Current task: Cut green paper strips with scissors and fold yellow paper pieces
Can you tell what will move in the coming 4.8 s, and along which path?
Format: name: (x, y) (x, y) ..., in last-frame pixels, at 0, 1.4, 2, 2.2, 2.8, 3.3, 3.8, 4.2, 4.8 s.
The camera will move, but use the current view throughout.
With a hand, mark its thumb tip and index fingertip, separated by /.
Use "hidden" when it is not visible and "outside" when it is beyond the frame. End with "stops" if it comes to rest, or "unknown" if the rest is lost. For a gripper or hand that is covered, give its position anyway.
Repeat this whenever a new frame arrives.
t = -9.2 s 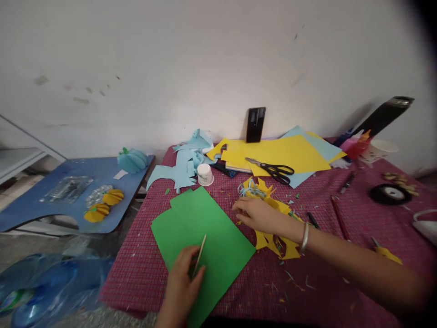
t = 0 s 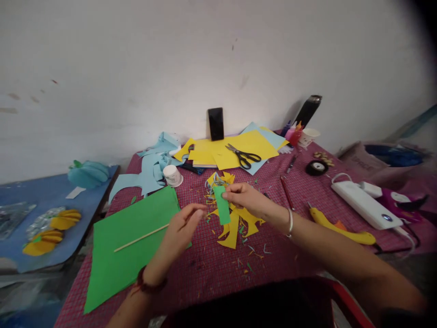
green paper strip: (222, 204) (241, 188) (236, 188) (234, 185) (232, 202) (241, 215) (244, 201) (246, 197) (241, 199)
left hand: (200, 211)/(204, 211) (221, 211)/(221, 213) (218, 214)/(224, 210) (217, 214)/(219, 214) (222, 207)/(237, 228) (236, 223)/(241, 237) (237, 221)/(241, 236) (234, 219)/(238, 236) (232, 215)/(233, 222)
right hand: (221, 195)/(229, 203) (238, 209)/(237, 209) (240, 211)/(236, 210) (239, 206)/(238, 208) (244, 212)/(244, 215) (239, 220)/(238, 221) (240, 215)/(236, 216) (243, 206)/(246, 211) (243, 209)/(246, 214)

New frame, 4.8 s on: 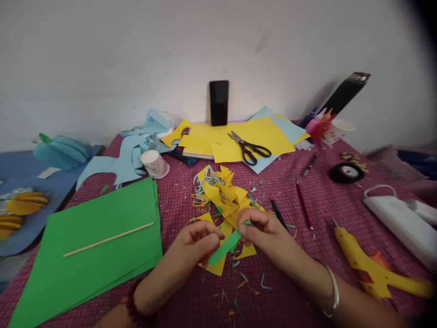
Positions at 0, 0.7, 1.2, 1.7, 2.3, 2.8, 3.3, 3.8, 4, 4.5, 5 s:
green paper strip: (227, 246) (233, 235) (232, 243) (231, 233) (233, 232) (228, 248) (218, 234) (226, 237) (227, 239) (219, 243) (205, 227)
left hand: (218, 236)/(220, 243) (220, 246)/(211, 256) (228, 251)/(221, 253) (219, 244)/(210, 252) (222, 239)/(215, 240) (212, 232)/(212, 234) (215, 242)/(211, 241) (229, 250)/(218, 251) (228, 251)/(223, 258) (233, 253)/(227, 266) (219, 238)/(213, 246)
right hand: (237, 227)/(241, 235) (238, 225)/(242, 230) (231, 236)/(235, 241) (254, 201)/(257, 212) (233, 236)/(233, 234) (230, 248)/(220, 251) (245, 230)/(229, 223) (226, 242)/(232, 249) (228, 240)/(236, 249) (224, 245)/(231, 252) (225, 242)/(231, 246)

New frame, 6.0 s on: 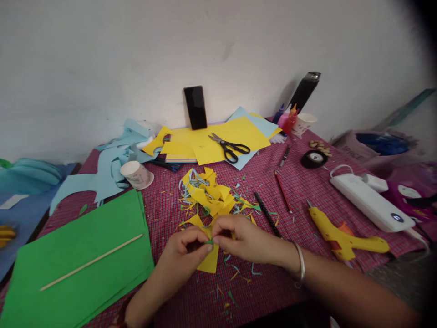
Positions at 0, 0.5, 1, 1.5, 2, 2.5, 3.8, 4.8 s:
black-handled scissors: (229, 148) (225, 145) (238, 136) (243, 262) (236, 261) (238, 264) (230, 148) (230, 148)
green paper strip: (210, 243) (183, 249) (183, 245) (177, 249) (176, 260) (177, 263) (192, 245) (191, 226)
left hand: (215, 244)/(211, 252) (198, 226)/(198, 225) (192, 223)/(193, 217) (190, 224)/(188, 234) (193, 231)/(190, 242) (194, 232)/(191, 243) (205, 249)/(212, 214) (174, 220)/(177, 206)
right hand: (216, 235)/(215, 237) (233, 156)/(234, 147) (240, 146)/(241, 132) (246, 286)/(228, 244) (241, 283)/(224, 250) (238, 286)/(222, 253) (198, 246)/(202, 239) (203, 234)/(213, 236)

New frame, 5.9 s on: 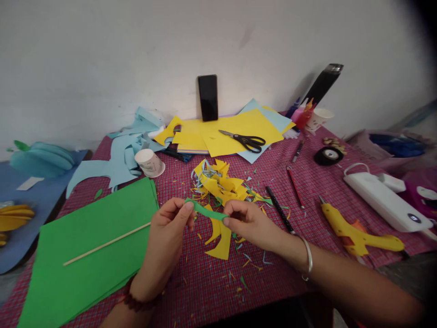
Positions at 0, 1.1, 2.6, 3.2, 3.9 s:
left hand: (193, 202)/(191, 211) (194, 203)/(190, 214) (219, 221)/(217, 214) (218, 225)/(215, 217) (212, 215)/(207, 222)

